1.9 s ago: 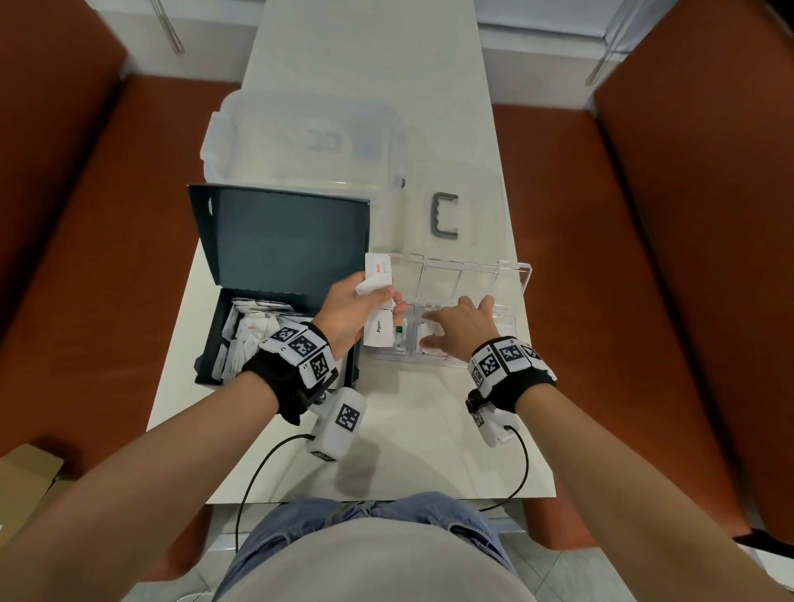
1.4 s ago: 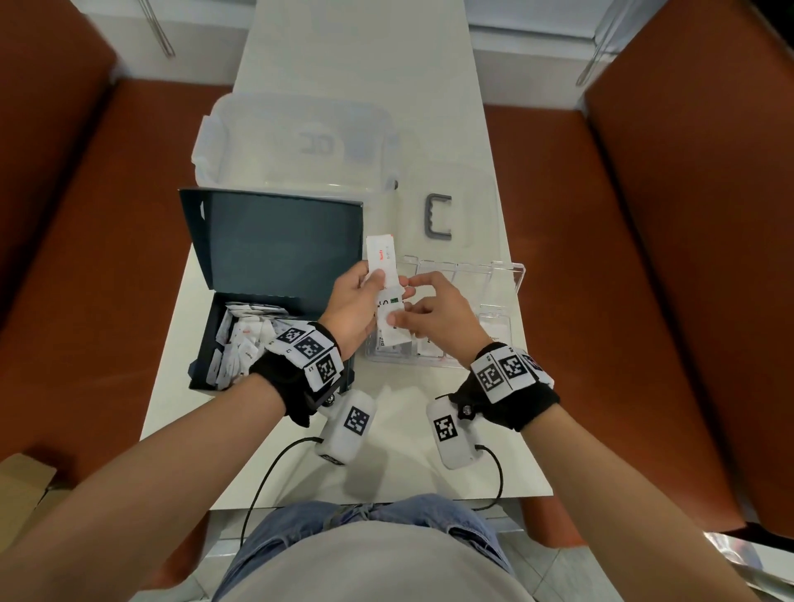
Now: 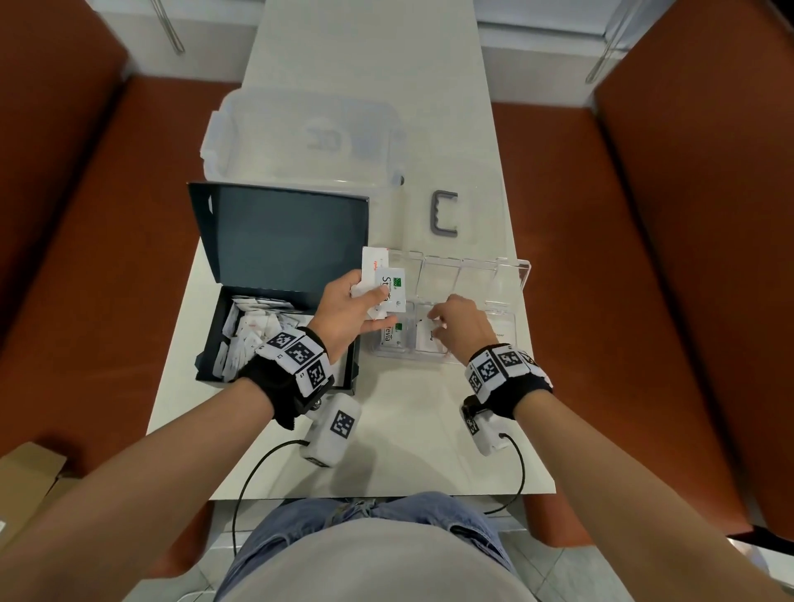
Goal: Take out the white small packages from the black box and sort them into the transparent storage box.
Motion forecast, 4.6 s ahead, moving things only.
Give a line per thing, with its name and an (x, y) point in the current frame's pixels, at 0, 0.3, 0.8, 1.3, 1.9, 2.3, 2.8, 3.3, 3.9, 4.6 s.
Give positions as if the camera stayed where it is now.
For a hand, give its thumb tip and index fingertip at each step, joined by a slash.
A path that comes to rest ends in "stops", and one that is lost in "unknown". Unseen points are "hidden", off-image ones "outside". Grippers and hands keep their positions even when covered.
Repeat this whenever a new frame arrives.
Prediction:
bunch of white packets: (375, 276) (373, 275) (373, 278) (342, 286) (341, 287) (348, 290) (369, 289) (375, 292) (414, 312) (429, 316)
white and green Stevia packet: (391, 289) (389, 289) (385, 298) (390, 324) (389, 327) (389, 328) (394, 333) (394, 333) hidden hidden
white packet with red print: hidden hidden hidden hidden hidden hidden hidden (378, 278) (457, 275) (459, 312)
left hand: (387, 290)/(385, 277) (384, 290)/(385, 276) (381, 285)/(385, 279) (342, 283)/(350, 279) (342, 283)/(349, 283) (347, 282)/(358, 284) (364, 282)/(376, 283) (372, 286)/(384, 285) (409, 323)/(430, 297) (451, 320)/(450, 307)
right hand: (437, 327)/(429, 312) (439, 328)/(425, 310) (400, 284)/(398, 277) (407, 310)/(401, 310) (400, 320)/(398, 314) (394, 335)/(401, 320) (408, 329)/(397, 317) (410, 298)/(396, 295) (476, 268)/(469, 265) (466, 295)/(463, 288)

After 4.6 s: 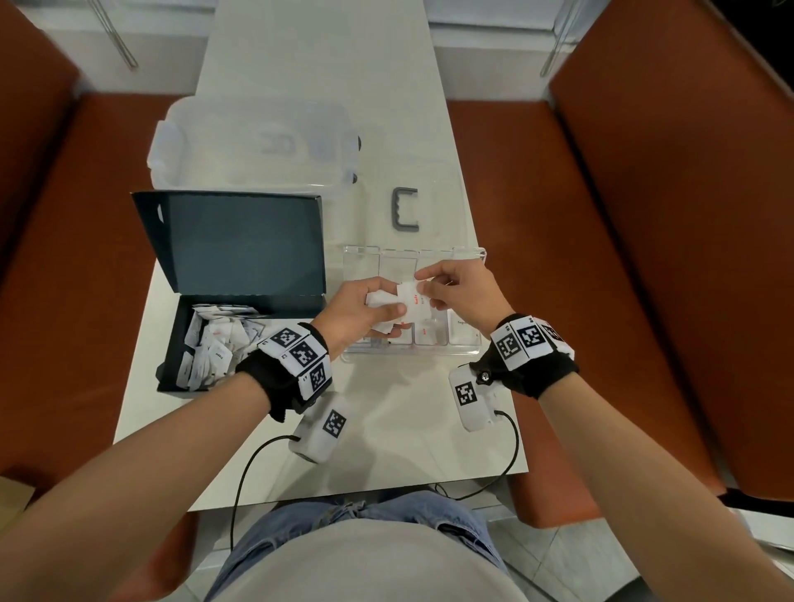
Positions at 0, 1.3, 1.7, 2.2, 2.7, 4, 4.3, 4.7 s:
bunch of white packets: (386, 307) (369, 314) (369, 308) (389, 300) (380, 300) (374, 296) stops
white packet with red print: (414, 300) (426, 329) (426, 329) (424, 328) (424, 328) hidden hidden hidden
white packet with red print: hidden hidden hidden (395, 295) (409, 281) (426, 328) stops
left hand: (407, 309)/(405, 297) (373, 296)/(386, 297) (367, 295)/(384, 287) (382, 310)/(395, 279) (375, 294)/(394, 282) (372, 292)/(386, 283) (369, 292)/(382, 282) (365, 291)/(381, 284)
right hand: (421, 285)/(418, 278) (424, 321)/(422, 312) (428, 314)/(421, 309) (421, 273)/(410, 270) (417, 276)/(419, 273) (435, 302)/(432, 303) (436, 300)/(429, 303) (429, 290)/(433, 288)

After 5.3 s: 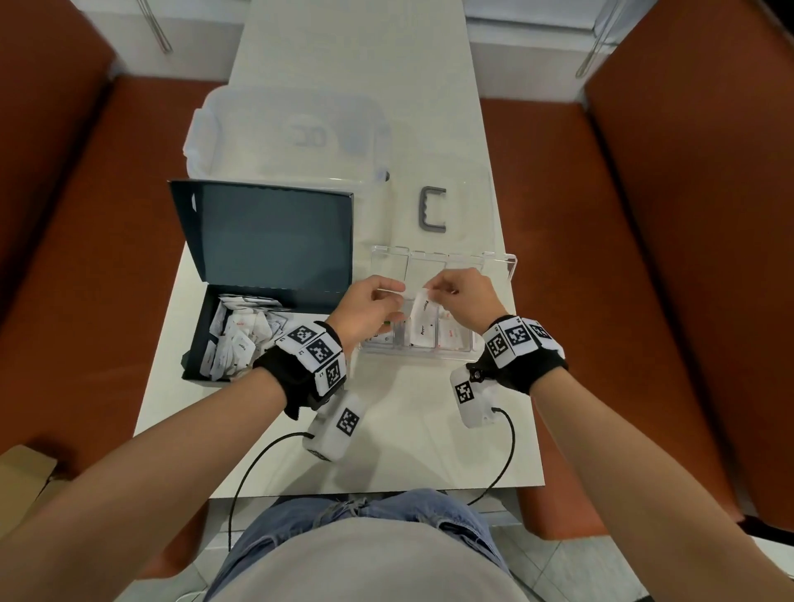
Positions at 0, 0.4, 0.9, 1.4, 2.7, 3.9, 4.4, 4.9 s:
bunch of white packets: (419, 309) (418, 329) (419, 331) (419, 331) (419, 331) hidden hidden hidden
bunch of white packets with black print: hidden hidden hidden hidden hidden (244, 298) (320, 313) (330, 302)
pair of white and green Stevia packets: hidden hidden hidden hidden hidden (308, 274) (371, 268) (383, 268)
left hand: (401, 298)/(405, 288) (385, 303)/(391, 294) (385, 300)/(392, 292) (295, 299)/(304, 298) (240, 326)/(254, 301) (258, 289)/(268, 259) (359, 278)/(369, 282) (365, 274)/(370, 272)
right hand: (431, 290)/(425, 290) (425, 313)/(420, 314) (427, 320)/(414, 305) (368, 271)/(353, 271) (255, 318)/(262, 323) (323, 272)/(314, 248) (383, 275)/(379, 258) (408, 255)/(400, 246)

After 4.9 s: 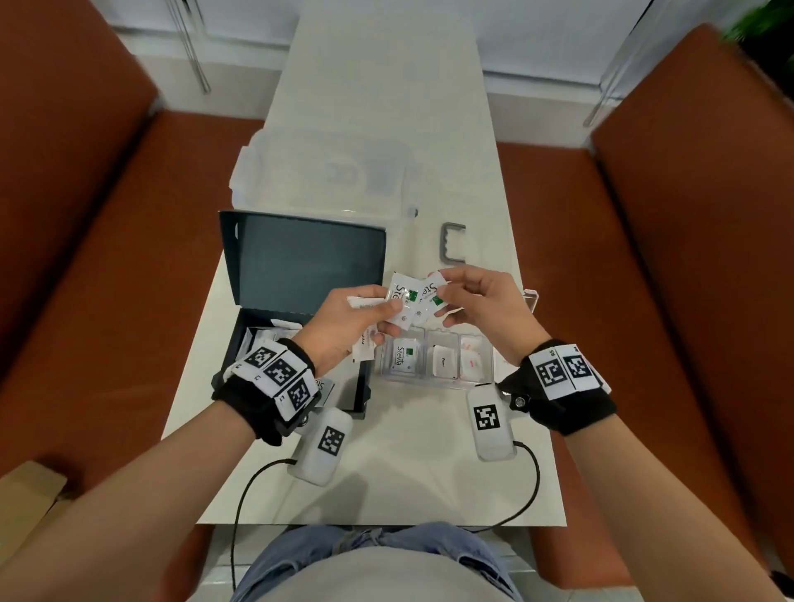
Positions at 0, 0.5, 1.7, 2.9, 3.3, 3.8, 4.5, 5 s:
bunch of white packets with black print: (363, 329) (366, 336) (353, 337) (395, 309) (398, 326) (401, 331) (409, 340) (411, 342)
pair of white and green Stevia packets: (417, 299) (411, 310) (403, 355) (410, 358) stops
white packet with black print: hidden hidden hidden (445, 296) (424, 302) (447, 311) (438, 323) (447, 323)
left hand: (399, 304)/(402, 302) (402, 311)/(407, 312) (369, 289)/(383, 309) (397, 291)/(410, 294) (419, 296)/(430, 300) (417, 302)/(430, 310) (441, 322)/(449, 327) (450, 336)/(441, 345)
right hand: (441, 288)/(433, 279) (431, 284)/(416, 287) (415, 341)/(411, 333) (456, 299)/(453, 285) (431, 310)/(436, 294) (451, 302)/(446, 306) (438, 306)/(432, 300) (448, 305)/(447, 305)

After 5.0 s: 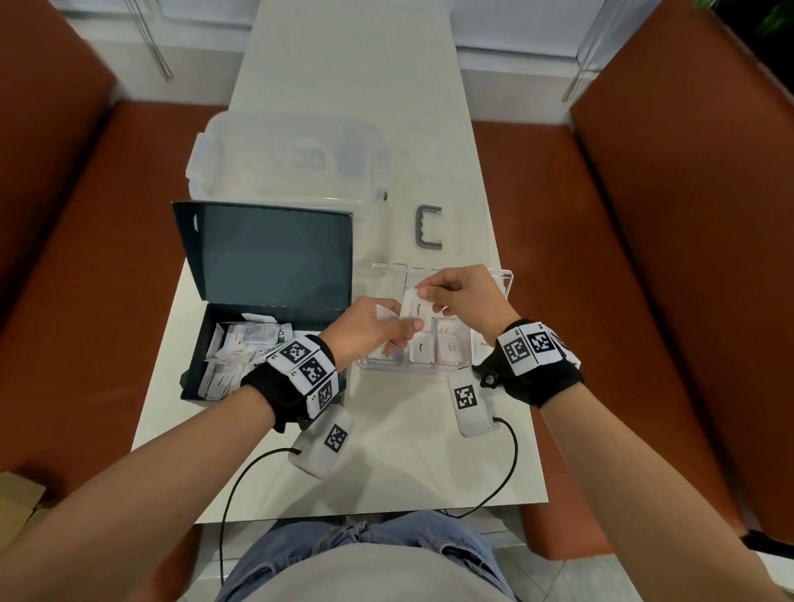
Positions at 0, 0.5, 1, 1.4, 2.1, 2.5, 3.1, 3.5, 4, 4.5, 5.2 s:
bunch of white packets with black print: (382, 329) (357, 330) (352, 332) (348, 332) (370, 324) (445, 298) (495, 336) (485, 343) stops
white packet with black print: (417, 308) (424, 316) (420, 347) stops
left hand: (422, 321)/(414, 331) (389, 315)/(386, 322) (382, 314)/(383, 327) (381, 314)/(380, 327) (376, 267)/(405, 301) (436, 306)/(444, 309) (459, 320)/(466, 324) (448, 323)/(456, 326) (421, 317)/(432, 319) (351, 302)/(364, 303) (253, 354)/(242, 323)
right hand: (419, 290)/(418, 290) (430, 300)/(427, 303) (431, 315)/(426, 321) (435, 318)/(430, 321) (378, 318)/(379, 303) (463, 288)/(460, 283) (513, 331)/(511, 331) (488, 344)/(490, 322) (479, 356)/(476, 333) (448, 318)/(432, 306) (288, 345)/(292, 349)

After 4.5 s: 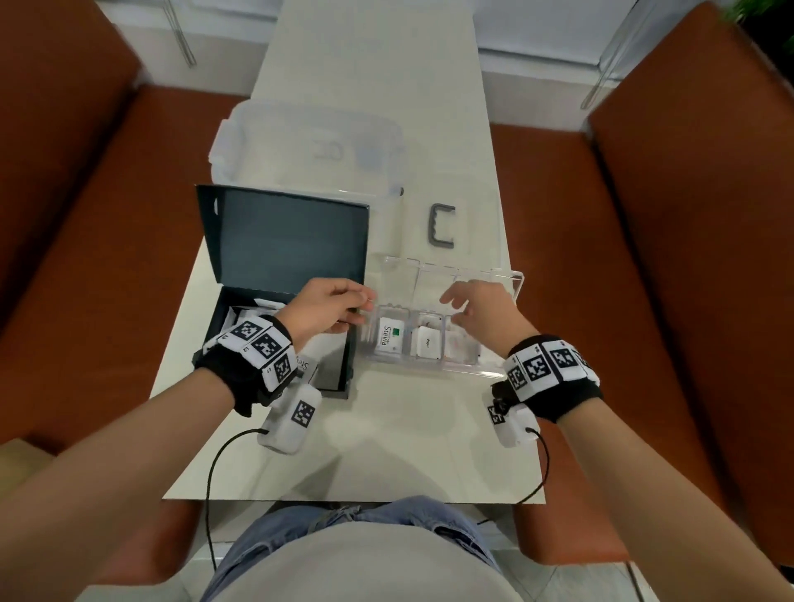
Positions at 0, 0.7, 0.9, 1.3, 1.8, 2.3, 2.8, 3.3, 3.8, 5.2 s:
bunch of assorted white packets: hidden hidden hidden hidden (275, 320) (292, 269) (352, 259) (364, 261) (364, 266) (344, 267)
white and green Stevia packet: hidden hidden hidden hidden hidden hidden (386, 250) (423, 241) (405, 262) (389, 334)
left hand: (364, 293)/(376, 295) (264, 339)/(254, 308) (268, 346)/(254, 310) (281, 342)/(262, 313) (271, 320)/(275, 306) (308, 248)/(331, 266) (372, 267)/(390, 250) (374, 250)/(393, 252) (387, 259)/(393, 260) (363, 269)/(367, 268)
right hand: (458, 315)/(442, 302) (298, 332)/(302, 336) (281, 328)/(292, 331) (268, 322)/(263, 329) (291, 308)/(284, 309) (312, 266)/(319, 248) (396, 265)/(394, 257) (434, 255)/(436, 242) (422, 263)/(422, 244) (397, 310)/(391, 307)

